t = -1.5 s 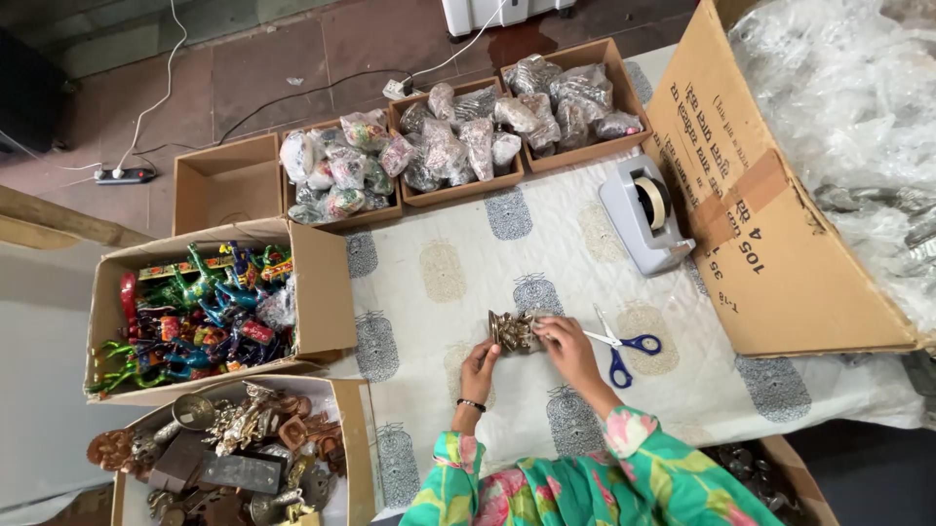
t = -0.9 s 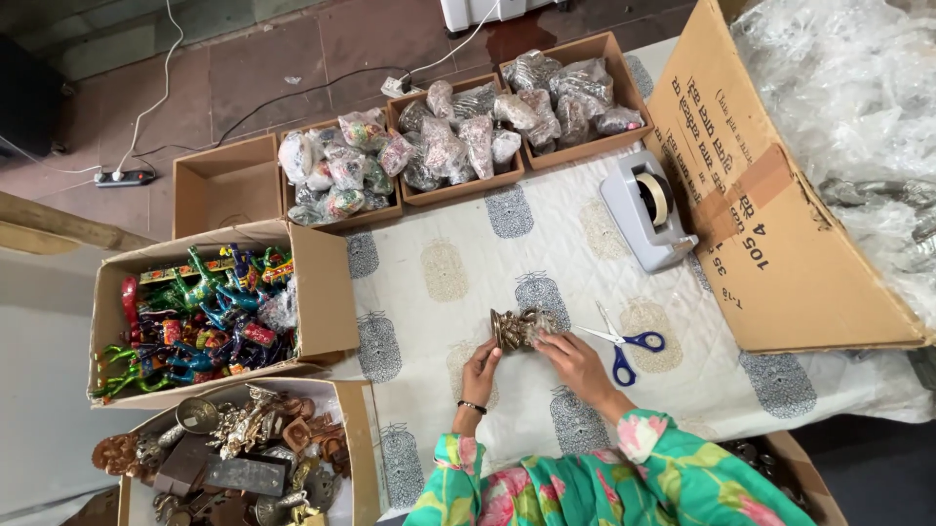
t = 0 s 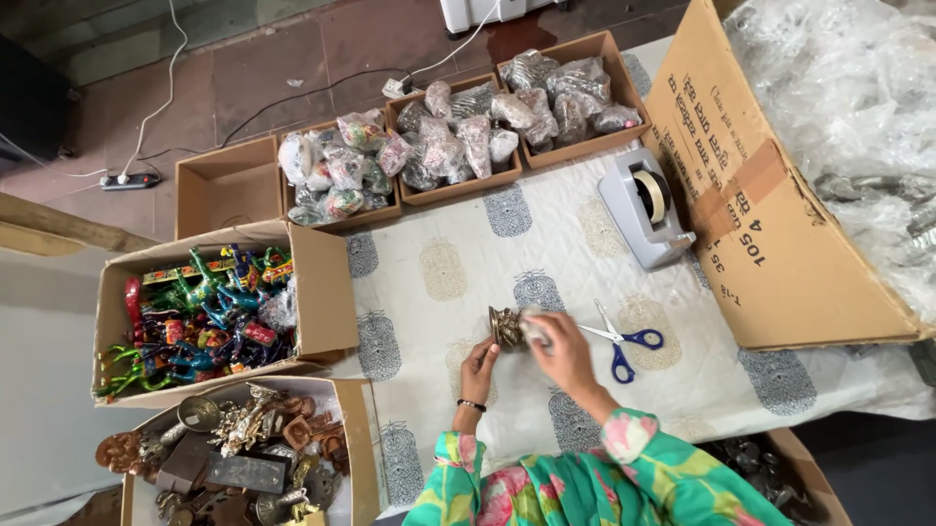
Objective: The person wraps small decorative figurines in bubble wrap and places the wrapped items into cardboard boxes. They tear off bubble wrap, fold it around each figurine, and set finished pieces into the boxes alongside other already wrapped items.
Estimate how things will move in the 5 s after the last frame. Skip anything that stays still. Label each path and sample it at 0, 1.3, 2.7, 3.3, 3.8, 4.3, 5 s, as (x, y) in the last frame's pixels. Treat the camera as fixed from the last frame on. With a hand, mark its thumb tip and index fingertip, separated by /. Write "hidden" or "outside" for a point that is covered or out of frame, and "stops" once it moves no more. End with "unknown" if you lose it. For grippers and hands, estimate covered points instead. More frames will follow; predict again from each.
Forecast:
small grey-white wiping cloth: (535, 330) (524, 323) (533, 306) (528, 306) (531, 330) (526, 310) (539, 308)
left hand: (496, 347)/(498, 337) (496, 347)/(497, 339) (521, 348)/(507, 334) (517, 350)/(509, 334) (507, 343)/(510, 341) (513, 346)/(507, 336) (517, 349)/(509, 337)
right hand: (530, 341)/(531, 319) (525, 334)/(524, 320) (533, 324)/(534, 309) (531, 333)/(528, 315) (544, 367)/(526, 349) (533, 334)/(524, 315) (550, 331)/(535, 309)

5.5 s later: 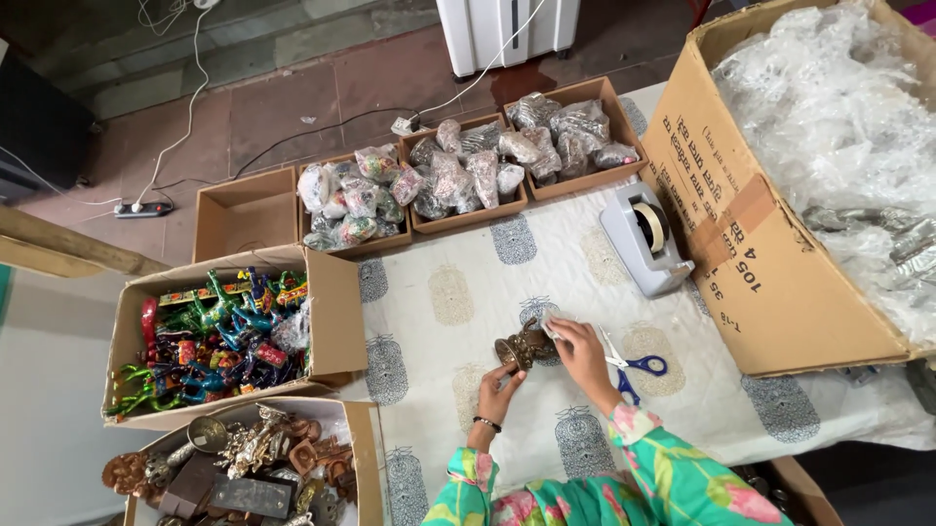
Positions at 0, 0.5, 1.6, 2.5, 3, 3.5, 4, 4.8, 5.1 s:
small grey-white wiping cloth: (550, 324) (566, 310) (545, 371) (538, 336) (537, 338) (555, 343) (530, 338) (549, 378) (548, 379)
left hand: (524, 374)/(518, 364) (525, 373)/(517, 362) (523, 371)/(518, 361) (524, 372)/(519, 363) (524, 373)/(517, 363) (524, 373)/(518, 363) (522, 372)/(516, 362) (508, 334)/(507, 351) (517, 359)/(508, 358)
right hand: (557, 341)/(550, 322) (567, 318)/(566, 298) (560, 390)/(545, 377) (542, 361)/(532, 341) (551, 359)/(540, 338) (566, 351)/(556, 329) (549, 349)/(542, 324) (549, 402)/(549, 393) (552, 402)/(550, 392)

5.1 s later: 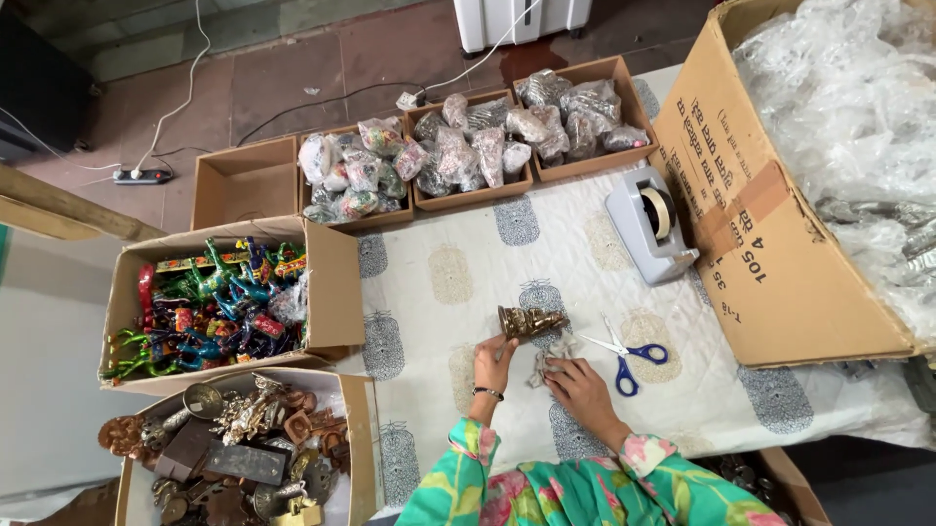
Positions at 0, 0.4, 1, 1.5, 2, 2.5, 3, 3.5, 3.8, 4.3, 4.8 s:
bronze figurine: (531, 323) (538, 340) (534, 339) (539, 353) (541, 354) (543, 354) (538, 350) (533, 339) (522, 335) stops
small grey-white wiping cloth: (547, 361) (543, 369) (523, 348) (566, 338) (565, 339) (562, 326) (565, 332) (577, 324) (535, 316) (539, 301) (551, 313)
left hand: (516, 340)/(507, 338) (531, 363)/(515, 350) (522, 366)/(522, 354) (527, 372)/(526, 365) (526, 373)/(521, 367) (525, 371)/(520, 359) (524, 367)/(518, 356) (517, 351)/(512, 364) (520, 348)/(519, 352) (523, 345)/(515, 349) (523, 347)/(516, 375)
right hand: (550, 383)/(549, 374) (552, 386)/(547, 374) (533, 370)/(524, 350) (578, 344)/(578, 332) (572, 346)/(569, 343) (577, 340)/(570, 335) (574, 354)/(571, 348) (590, 333)/(586, 319) (547, 320)/(547, 308) (546, 293)/(547, 291) (541, 307)/(543, 303)

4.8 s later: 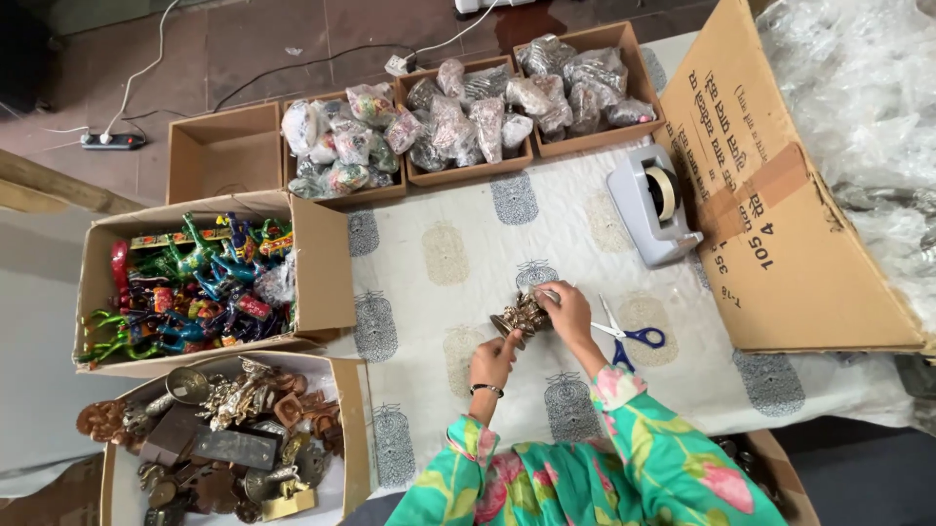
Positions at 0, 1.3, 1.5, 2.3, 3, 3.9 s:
bronze figurine: (521, 316) (525, 313) (520, 316) (532, 313) (525, 291) (520, 288)
small grey-white wiping cloth: (547, 298) (555, 329) (533, 311) (565, 325) (568, 325) (532, 313)
left hand: (519, 333)/(512, 361) (512, 328)/(535, 352) (512, 329)/(531, 351) (535, 287)/(523, 275) (520, 294)/(509, 283) (517, 294)/(507, 285)
right hand: (536, 292)/(538, 288) (573, 336)/(563, 329) (540, 326)/(536, 321) (573, 340)/(575, 329) (575, 340)/(575, 329) (531, 334)/(523, 323)

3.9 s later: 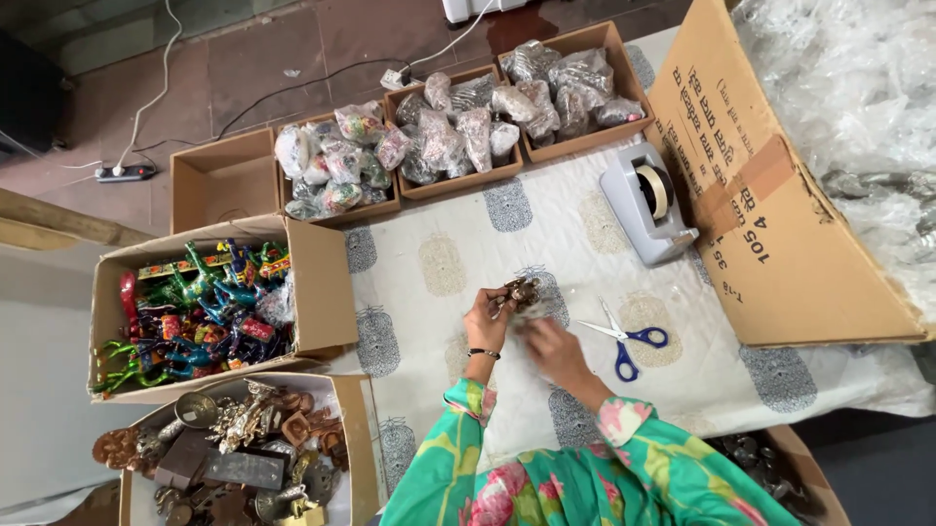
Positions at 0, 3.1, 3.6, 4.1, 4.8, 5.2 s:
small grey-white wiping cloth: (528, 321) (513, 279) (520, 285) (518, 300) (528, 306) (527, 320)
right hand: (528, 343)/(519, 332) (522, 293)/(517, 281) (522, 301)/(519, 291) (524, 312)/(515, 302) (519, 328)/(513, 316) (527, 336)/(520, 329)

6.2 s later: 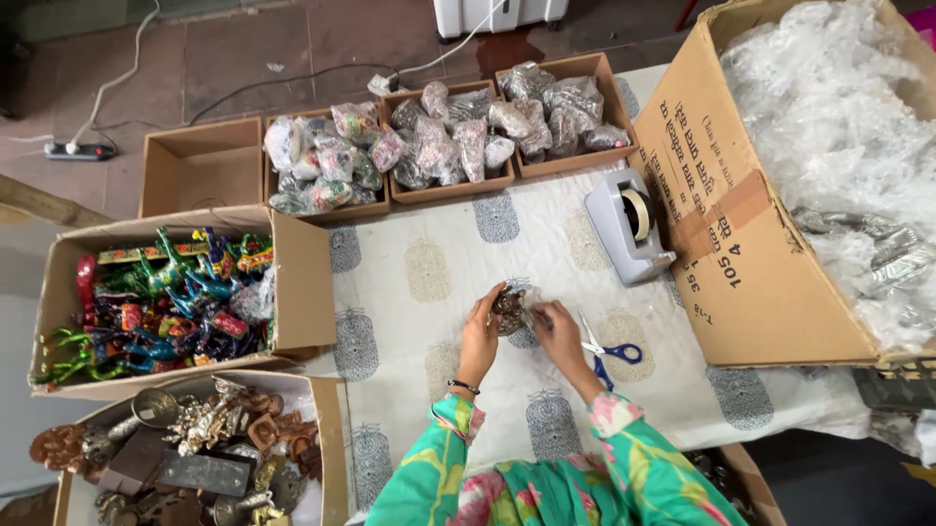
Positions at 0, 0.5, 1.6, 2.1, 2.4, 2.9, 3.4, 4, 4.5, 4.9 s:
small grey-white wiping cloth: (532, 305) (592, 288) stops
bunch of clear bubble wrap: (834, 146) (834, 146) (834, 146) (834, 146) (833, 147) (829, 131) (828, 109) (838, 109) (805, 112) (813, 102)
left hand: (496, 319)/(500, 283) (444, 393)/(437, 379) unknown
right hand: (535, 322)/(531, 310) (535, 320)/(554, 274) (577, 304)/(583, 272) (789, 196)/(772, 163) (785, 187)/(771, 163) (868, 112)/(889, 101) (830, 121)/(842, 90) (898, 116)/(902, 99) (804, 149)/(825, 129) (810, 140)/(832, 126)

